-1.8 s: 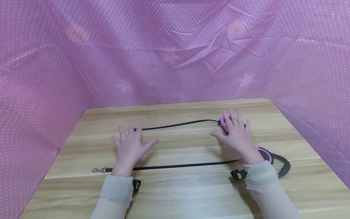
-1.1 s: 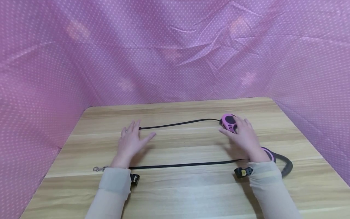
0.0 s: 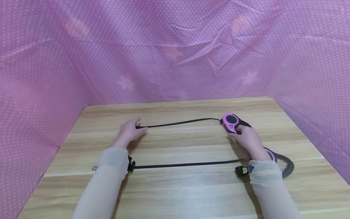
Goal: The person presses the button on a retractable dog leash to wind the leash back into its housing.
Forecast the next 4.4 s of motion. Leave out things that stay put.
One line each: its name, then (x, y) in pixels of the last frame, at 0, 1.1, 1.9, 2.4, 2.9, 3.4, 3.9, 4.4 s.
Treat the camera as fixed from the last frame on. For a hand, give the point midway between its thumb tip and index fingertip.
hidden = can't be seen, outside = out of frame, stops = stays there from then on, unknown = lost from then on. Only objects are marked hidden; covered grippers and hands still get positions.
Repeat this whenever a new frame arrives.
left hand: (141, 122) (130, 129) stops

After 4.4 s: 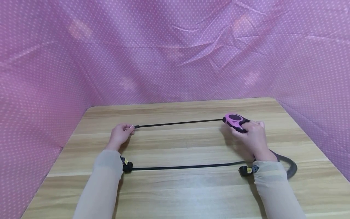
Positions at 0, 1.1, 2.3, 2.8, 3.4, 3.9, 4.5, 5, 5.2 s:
pink and black retractable dog leash: (235, 121) (233, 119) (228, 118) (227, 118) (226, 119) (223, 117) (220, 117) (218, 118) (217, 118)
left hand: (131, 127) (132, 120) (139, 120) (141, 120) (144, 120) (143, 120) (146, 121) (148, 122) (150, 122)
right hand: (234, 132) (232, 131) (228, 132) (227, 132) (226, 132) (225, 131) (222, 131) stops

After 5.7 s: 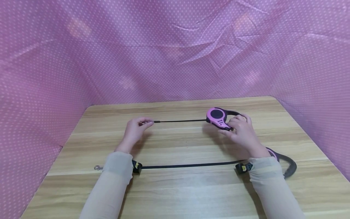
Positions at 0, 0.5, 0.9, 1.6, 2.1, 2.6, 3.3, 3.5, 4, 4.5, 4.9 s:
pink and black retractable dog leash: (218, 117) (216, 116) (214, 116) (212, 119) (211, 119) (209, 119) (207, 119) (207, 119) (205, 120) (203, 120) (200, 120)
left hand: (151, 121) (154, 121) (155, 121) (155, 122) (156, 121) (158, 122) (162, 121) (163, 121) (166, 122) (169, 123) (171, 123)
right hand: (221, 131) (220, 130) (218, 130) (215, 132) (214, 132) (213, 132) (211, 133) (210, 133) (209, 134) (207, 134) (204, 133)

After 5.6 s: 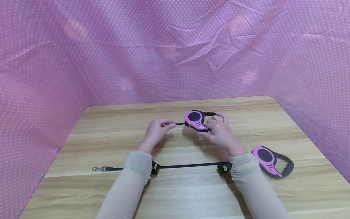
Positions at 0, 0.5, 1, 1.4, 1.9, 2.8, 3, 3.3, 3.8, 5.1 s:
left hand: (173, 124) (174, 124) (172, 126) (170, 129) (171, 132) (167, 128) (165, 126) (161, 123) (150, 128) (129, 155)
right hand: (199, 133) (198, 133) (197, 133) (197, 133) (197, 135) (201, 126) (204, 124) (210, 123) (223, 128) (259, 155)

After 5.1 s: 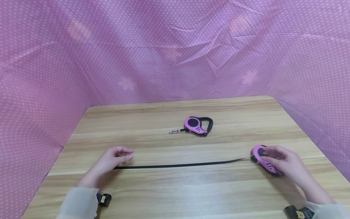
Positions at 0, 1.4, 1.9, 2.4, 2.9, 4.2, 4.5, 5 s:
pink and black retractable dog leash: (264, 158) (265, 158) (264, 153) (263, 149) (268, 145) (265, 141) (264, 143) (260, 139)
left hand: (131, 154) (113, 167) (113, 161) (113, 156) (109, 147) (108, 143) (109, 144) (111, 143)
right hand: (259, 153) (268, 169) (269, 167) (265, 164) (276, 161) (272, 156) (268, 155) (268, 154)

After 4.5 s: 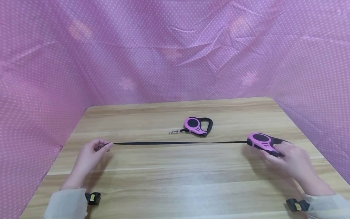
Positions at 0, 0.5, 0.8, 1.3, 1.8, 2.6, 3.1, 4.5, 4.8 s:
pink and black retractable dog leash: (262, 142) (260, 141) (258, 141) (256, 139) (252, 137) (246, 135) (241, 135) (235, 136) (234, 136)
left hand: (109, 143) (111, 143) (112, 143) (114, 143) (114, 143) (113, 145) (115, 145) (120, 145) (121, 144)
right hand: (267, 156) (267, 154) (264, 153) (263, 153) (258, 150) (252, 147) (247, 147) (241, 147) (241, 147)

